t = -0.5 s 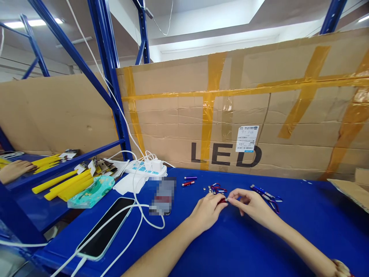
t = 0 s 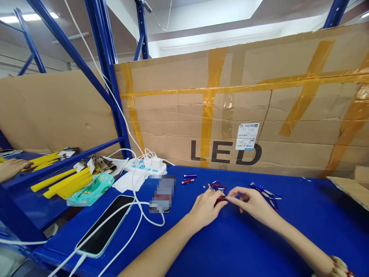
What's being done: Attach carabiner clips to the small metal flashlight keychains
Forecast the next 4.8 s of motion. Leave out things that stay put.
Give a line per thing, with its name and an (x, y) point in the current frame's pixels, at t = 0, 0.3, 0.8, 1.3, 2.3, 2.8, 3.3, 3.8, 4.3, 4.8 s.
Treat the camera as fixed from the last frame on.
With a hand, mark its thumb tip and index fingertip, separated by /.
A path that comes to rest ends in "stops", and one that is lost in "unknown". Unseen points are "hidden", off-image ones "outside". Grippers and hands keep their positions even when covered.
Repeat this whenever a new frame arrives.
red metal flashlight keychain: (220, 199) (220, 199) (222, 199) (222, 200) (221, 195) (222, 199) (225, 205) (225, 200) (214, 191) (201, 185)
left hand: (226, 202)/(226, 199) (226, 202)/(225, 200) (226, 202)/(228, 200) (227, 203)/(227, 201) (224, 198)/(227, 198) (225, 201)/(228, 204) (228, 207)/(232, 208) (229, 202)/(234, 198) (219, 191)/(220, 188) (207, 189)/(205, 187)
right hand: (226, 198)/(228, 200) (226, 199)/(228, 201) (227, 201)/(229, 201) (226, 197)/(226, 198) (228, 195)/(226, 196) (228, 201)/(229, 201) (230, 207)/(233, 208) (230, 201)/(233, 208) (230, 201)/(228, 197) (228, 210)/(223, 185)

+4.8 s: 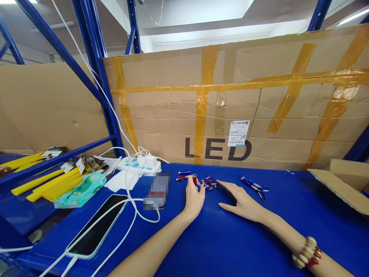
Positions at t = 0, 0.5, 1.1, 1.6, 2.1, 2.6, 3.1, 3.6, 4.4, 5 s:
red metal flashlight keychain: (195, 181) (200, 183) (197, 181) (198, 182) (197, 182) (200, 182) (206, 185) (203, 187) (205, 188) (209, 192)
red carabiner clip: hidden hidden hidden hidden hidden hidden (222, 187) (220, 190) (225, 197) (226, 202)
left hand: (201, 184)/(199, 182) (204, 188)/(203, 185) (202, 186)/(199, 183) (204, 186)/(201, 183) (201, 185)/(200, 184) (206, 187)/(203, 186) (212, 193)/(209, 190) (210, 185)/(207, 191) (213, 187)/(208, 192) (216, 192)/(210, 196)
right hand: (220, 203)/(216, 180) (217, 205)/(213, 181) (217, 205)/(212, 184) (210, 216)/(202, 191) (218, 201)/(213, 184) (218, 194)/(216, 185) (225, 189)/(226, 191) (223, 193)/(221, 193) (219, 201)/(213, 192) (219, 201)/(218, 207)

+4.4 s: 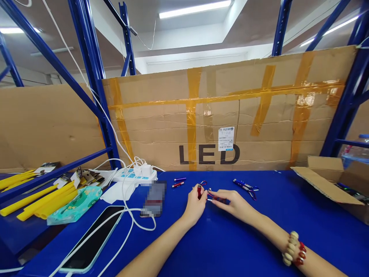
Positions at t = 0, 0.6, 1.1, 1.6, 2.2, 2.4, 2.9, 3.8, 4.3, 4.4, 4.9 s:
red metal flashlight keychain: (199, 192) (202, 194) (207, 198) (206, 197) (207, 198) (209, 201) (232, 184) stops
left hand: (207, 190)/(202, 195) (210, 194)/(205, 198) (213, 200)/(206, 205) (212, 198)/(205, 203) (210, 202)/(210, 204) (212, 203)/(212, 205) (205, 197)/(206, 191) (200, 197)/(200, 188) stops
right hand: (213, 202)/(207, 195) (212, 202)/(213, 209) (214, 190)/(209, 190) (212, 193)/(206, 191) (210, 198)/(205, 185) (211, 197)/(206, 196) (237, 180)/(235, 182) (245, 193)/(243, 191) (241, 188)/(240, 188) (239, 187)/(237, 188) (236, 188)/(233, 188)

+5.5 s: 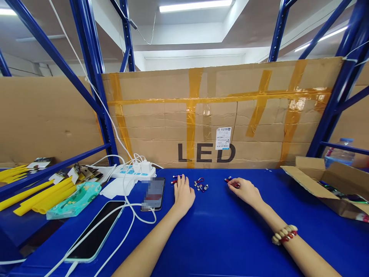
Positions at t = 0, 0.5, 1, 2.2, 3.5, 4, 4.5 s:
red metal flashlight keychain: (175, 182) (183, 183) (191, 184) (191, 184) (194, 181) (195, 184) (191, 185)
left hand: (190, 188)/(187, 178) (189, 189)/(190, 182) (192, 192)/(196, 185) (188, 185)/(191, 180) (197, 183)/(199, 180) (196, 185)/(200, 184) (194, 185)/(193, 182)
right hand: (231, 186)/(229, 186) (231, 186)/(228, 186) (231, 187)/(228, 187) (203, 191)/(199, 188) (202, 181)/(198, 181) (199, 185)/(198, 185) (203, 191)/(200, 188)

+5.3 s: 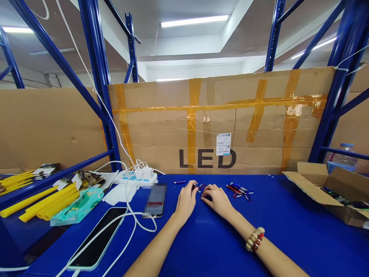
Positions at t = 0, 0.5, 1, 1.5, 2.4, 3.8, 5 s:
left hand: (196, 187)/(198, 185) (199, 192)/(201, 190) (199, 193)/(202, 189) (196, 193)/(199, 190) (195, 185)/(196, 187) (200, 192)/(196, 198) (198, 194)/(200, 195)
right hand: (203, 196)/(202, 197) (202, 187)/(198, 187) (200, 189)/(199, 190) (200, 192)/(200, 188) (198, 200)/(198, 191) (199, 201)/(197, 201) (199, 190)/(198, 191)

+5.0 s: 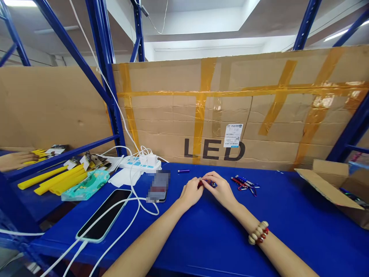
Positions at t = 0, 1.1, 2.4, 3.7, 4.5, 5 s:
red metal flashlight keychain: (200, 183) (197, 181) (203, 181) (209, 188) stops
left hand: (202, 184)/(204, 185) (200, 179)/(200, 184) (207, 180)/(205, 184) (211, 188)/(215, 186) (214, 189)/(218, 183) (214, 188)/(220, 184)
right hand: (204, 180)/(202, 181) (207, 178)/(204, 175) (213, 172)/(213, 170) (213, 187)/(212, 186) (214, 186)/(215, 188) (213, 184)/(216, 190)

